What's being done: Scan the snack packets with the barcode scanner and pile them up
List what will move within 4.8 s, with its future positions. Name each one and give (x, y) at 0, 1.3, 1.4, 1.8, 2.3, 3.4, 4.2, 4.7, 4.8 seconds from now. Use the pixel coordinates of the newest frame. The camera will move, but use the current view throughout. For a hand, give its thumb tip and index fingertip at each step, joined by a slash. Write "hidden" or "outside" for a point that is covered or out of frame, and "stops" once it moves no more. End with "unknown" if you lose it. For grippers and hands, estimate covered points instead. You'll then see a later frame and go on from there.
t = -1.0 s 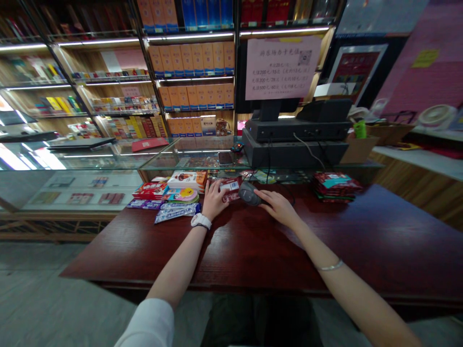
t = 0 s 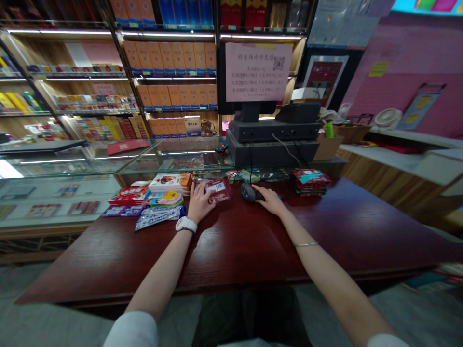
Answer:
green and dark red snack packet: (218, 190) (226, 196) (227, 197) (225, 192) (220, 189) (210, 187) (204, 188) stops
left hand: (213, 201)/(214, 194) (217, 205)/(226, 192) (217, 205)/(226, 190) (219, 201)/(222, 185) (207, 193)/(211, 195) (199, 194)/(203, 193) (194, 196)/(199, 194) stops
right hand: (257, 200)/(252, 185) (231, 191)/(230, 188) (231, 189)/(232, 188) (230, 188)/(232, 190) (228, 193)/(228, 186) (219, 192)/(214, 190) (213, 198)/(208, 194) (212, 201)/(207, 194) (214, 202)/(207, 191)

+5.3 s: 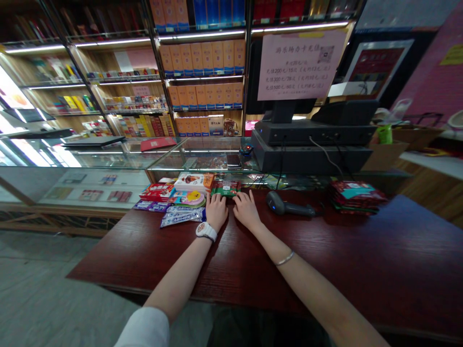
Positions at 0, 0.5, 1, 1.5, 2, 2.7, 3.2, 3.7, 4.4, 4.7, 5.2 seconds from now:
red and teal snack packet: (357, 192) (357, 192) (357, 192) (357, 192) (357, 192) (357, 192) (357, 192) (356, 189) (356, 188) (354, 189) (343, 190)
left hand: (225, 206)/(227, 202) (225, 205)/(227, 194) (225, 205)/(224, 191) (225, 205)/(223, 191) (243, 208)/(248, 190) (315, 216)/(325, 197) (345, 211)/(353, 195) (351, 199)/(346, 186) (352, 198)/(345, 187) (348, 198)/(346, 188) (330, 200)/(332, 194)
right hand: (237, 205)/(231, 201) (236, 207)/(230, 199) (237, 207)/(235, 192) (235, 209)/(234, 194) (260, 208)/(254, 193) (347, 217)/(344, 199) (367, 209)/(374, 192) (359, 200)/(371, 185) (360, 199)/(362, 190) (360, 201)/(357, 193) (359, 203)/(350, 197)

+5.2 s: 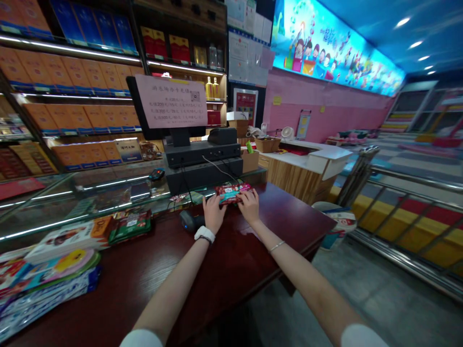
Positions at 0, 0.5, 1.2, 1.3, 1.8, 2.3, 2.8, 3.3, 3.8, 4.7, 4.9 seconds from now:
red and teal snack packet: (229, 194) (183, 205) (156, 228) (157, 229) (161, 227) (164, 227) (163, 230) (158, 228) (164, 222) (163, 229) (161, 227)
left hand: (224, 204)/(224, 199) (184, 217)/(177, 213) (156, 234)/(158, 229) (154, 235)/(158, 230) (152, 237)/(159, 237) (157, 241)/(161, 233) (156, 245)/(161, 233) (150, 245)/(152, 236) (159, 242)/(154, 234) (145, 237)/(146, 216) (141, 235)/(143, 215)
right hand: (240, 199)/(236, 197) (198, 209)/(192, 206) (164, 229)/(161, 230) (165, 230)/(160, 229) (166, 242)/(165, 214) (171, 238)/(167, 224) (170, 239)/(162, 229) (176, 231)/(164, 217) (169, 238)/(176, 202) (169, 238)/(161, 213) (172, 235)/(160, 214)

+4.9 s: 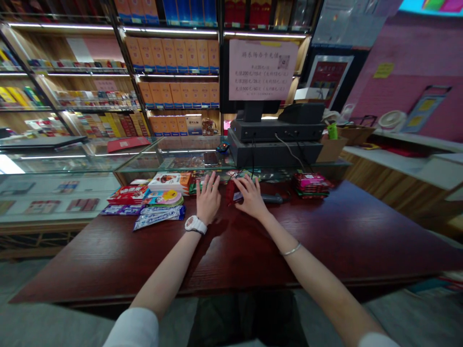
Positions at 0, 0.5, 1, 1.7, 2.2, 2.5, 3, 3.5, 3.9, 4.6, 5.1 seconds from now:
dark gray barcode scanner: (266, 199) (266, 199) (266, 199) (266, 199) (266, 199) (266, 199) (259, 200) (258, 201) (258, 200) (242, 205) (241, 205)
red and teal snack packet: (232, 191) (228, 196) (227, 194) (229, 195) (228, 192) (229, 188) (227, 187) (227, 188) (224, 186) (220, 186) (220, 186)
left hand: (217, 192)/(221, 177) (225, 205)/(229, 191) (221, 203)/(228, 190) (225, 206)/(227, 183) (223, 202)/(223, 182) (222, 201)/(220, 181) (222, 200)/(218, 180) (222, 201)/(219, 181) (220, 200)/(217, 180) stops
right hand: (238, 201)/(233, 180) (230, 202)/(226, 181) (232, 201)/(228, 181) (237, 203)/(232, 183) (239, 200)/(236, 180) (258, 201)/(259, 182) (260, 206)/(261, 186) (266, 206)/(258, 195) (264, 205)/(258, 194) (253, 210)/(244, 199) (251, 211)/(243, 200)

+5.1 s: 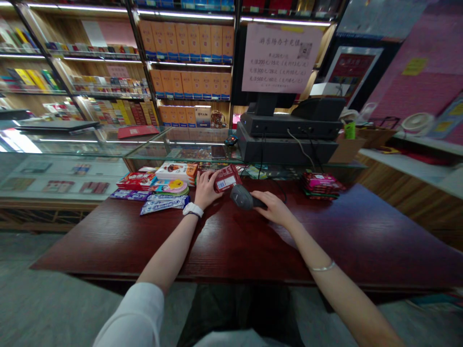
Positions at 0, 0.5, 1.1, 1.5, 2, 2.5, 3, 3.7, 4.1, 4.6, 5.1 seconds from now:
dark gray barcode scanner: (248, 199) (260, 190) (264, 192) (266, 191) (274, 195) stops
red and teal snack packet: (226, 179) (228, 179) (231, 181) (231, 181) (231, 180) (234, 185) (238, 187) (237, 187) (236, 188) (234, 181) (240, 186)
left hand: (223, 191)/(220, 171) (223, 192)/(222, 172) (225, 193)/(225, 173) (226, 194)/(227, 177) (229, 194)/(226, 178) (232, 195)/(231, 181) (229, 193)/(231, 173) (228, 196)/(234, 177) (228, 197)/(233, 177) (234, 196)/(228, 176) (229, 185)/(232, 181)
right hand: (256, 207)/(248, 195) (262, 199)/(260, 182) (269, 199)/(265, 183) (272, 199)/(264, 182) (241, 192)/(232, 178) (247, 187)/(240, 183) (247, 184)/(245, 182) (238, 197)/(241, 176) (240, 198)/(239, 179) (244, 191)/(236, 185) (249, 188)/(241, 184)

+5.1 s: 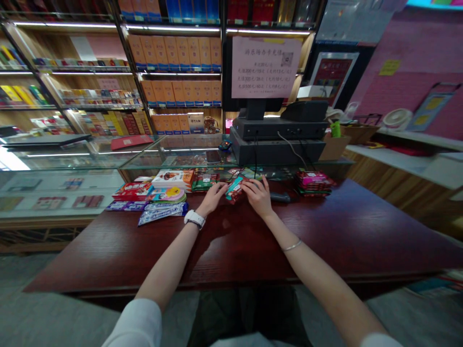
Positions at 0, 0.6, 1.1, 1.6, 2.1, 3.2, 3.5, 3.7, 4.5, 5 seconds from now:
red and teal snack packet: (237, 189) (232, 202) (235, 203) (233, 196) (228, 194) (206, 184) (206, 184) (206, 181) stops
left hand: (226, 189)/(228, 185) (219, 201)/(237, 186) (226, 206)/(238, 189) (225, 206)/(228, 184) (224, 204)/(224, 183) (199, 194)/(205, 180) (204, 193)/(205, 184) (202, 190)/(203, 186) (202, 190)/(206, 190) (201, 192)/(204, 183)
right hand: (246, 190)/(237, 187) (241, 195)/(233, 195) (242, 196)/(235, 194) (255, 186)/(245, 178) (234, 205)/(226, 189) (208, 193)/(206, 182) (211, 192)/(206, 187) stops

